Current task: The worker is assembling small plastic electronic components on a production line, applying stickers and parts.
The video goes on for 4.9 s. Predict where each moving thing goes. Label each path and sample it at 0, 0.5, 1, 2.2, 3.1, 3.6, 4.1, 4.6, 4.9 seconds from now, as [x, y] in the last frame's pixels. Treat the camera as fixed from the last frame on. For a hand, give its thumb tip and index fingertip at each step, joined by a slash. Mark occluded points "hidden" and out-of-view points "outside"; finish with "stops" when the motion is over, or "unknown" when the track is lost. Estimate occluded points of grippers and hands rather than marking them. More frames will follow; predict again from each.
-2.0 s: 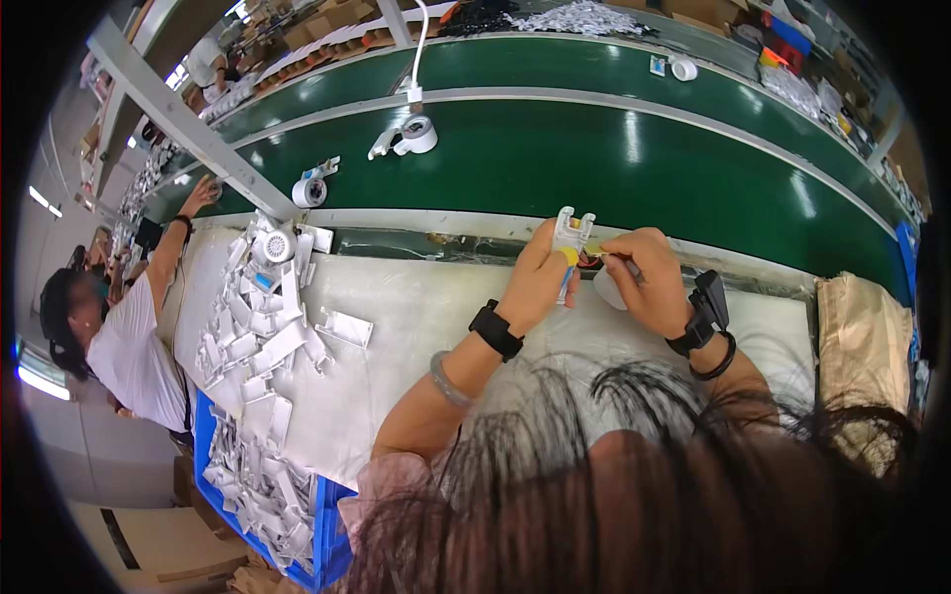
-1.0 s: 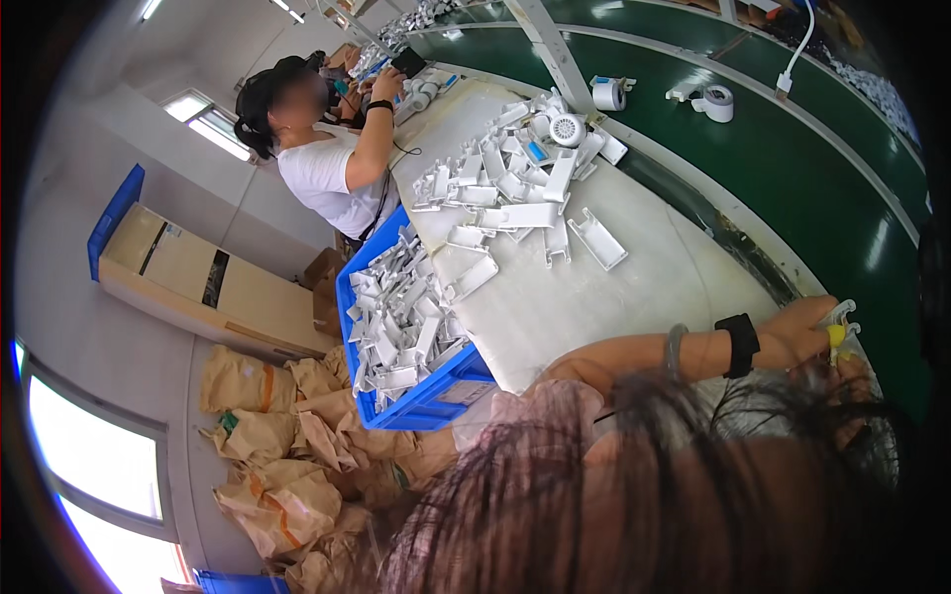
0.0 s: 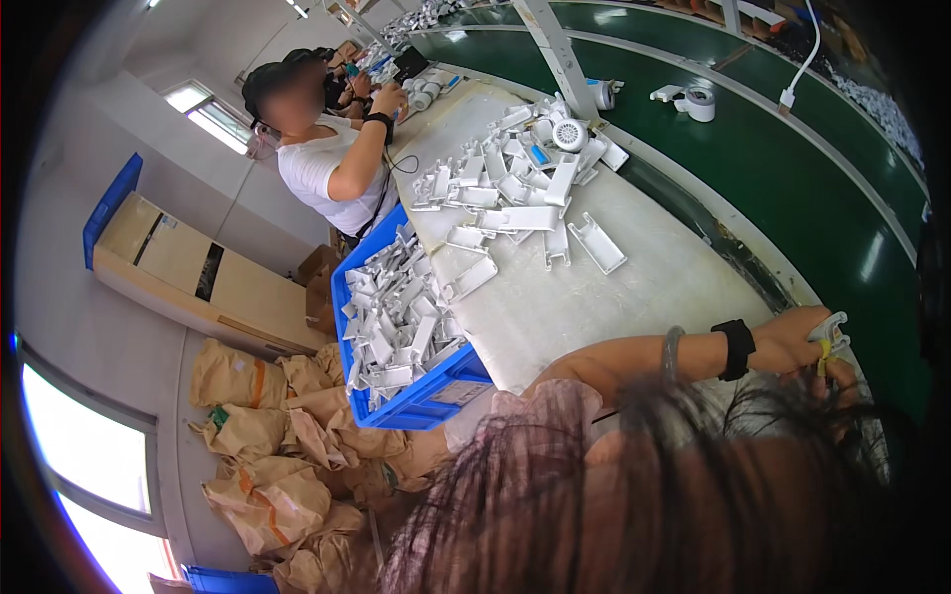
white mini fan with blue battery in its handle: [834, 342] [830, 343] [832, 340] [835, 316] [840, 314] [842, 313] [818, 337] [791, 347] [783, 345]
left hand: [815, 350]/[825, 340] [814, 355]/[828, 348] [814, 347]/[824, 342] [818, 338]/[828, 337] [820, 338]/[828, 339] [835, 309]/[833, 323] [819, 323]/[829, 332] [801, 328]/[803, 339] [789, 322]/[792, 337]
right hand: [822, 382]/[829, 367] [822, 379]/[826, 366] [822, 376]/[826, 364] [826, 367]/[829, 355] [831, 362]/[833, 351] [842, 331]/[841, 322] [834, 345]/[837, 336] [815, 354]/[816, 347] [812, 357]/[814, 349]

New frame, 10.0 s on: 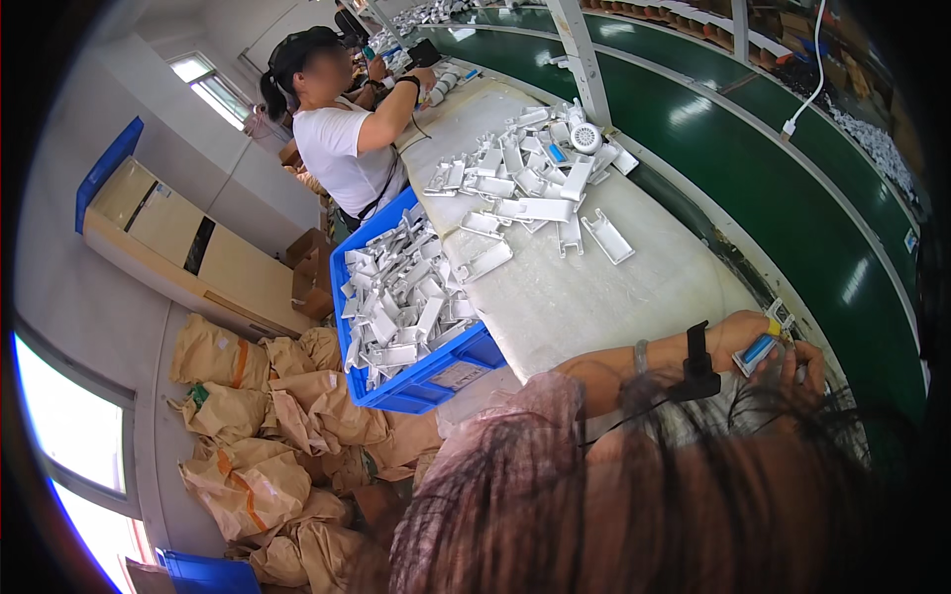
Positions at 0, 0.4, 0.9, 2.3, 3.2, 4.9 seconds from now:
white mini fan with blue battery in its handle: [768, 346] [767, 345] [775, 352] [790, 351] [791, 351] [786, 359]
left hand: [769, 325]/[777, 336] [774, 322]/[781, 335] [780, 322]/[782, 337] [773, 354]/[793, 339] [772, 357]/[791, 342] [787, 363]/[787, 352]

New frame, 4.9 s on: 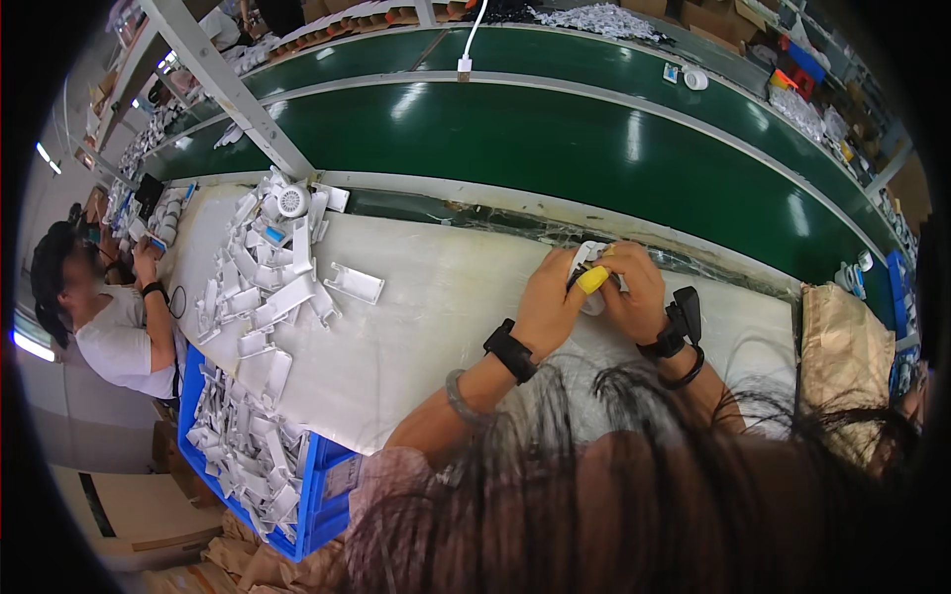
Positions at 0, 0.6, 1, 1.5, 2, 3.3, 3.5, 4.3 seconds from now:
white mini fan with blue battery in its handle: [590, 270] [585, 271] [591, 271] [553, 285] [582, 253] [607, 143] stops
left hand: [595, 271]/[589, 260] [590, 270]/[590, 259] [580, 267]/[586, 262] [538, 233]/[551, 230] [536, 226]/[549, 218] [600, 321]/[603, 273] [599, 319]/[604, 273] unknown
right hand: [596, 275]/[599, 262] [599, 273]/[603, 264] [593, 274]/[597, 266] [580, 277]/[584, 243] [598, 250]/[601, 225] [590, 268]/[578, 256] stops

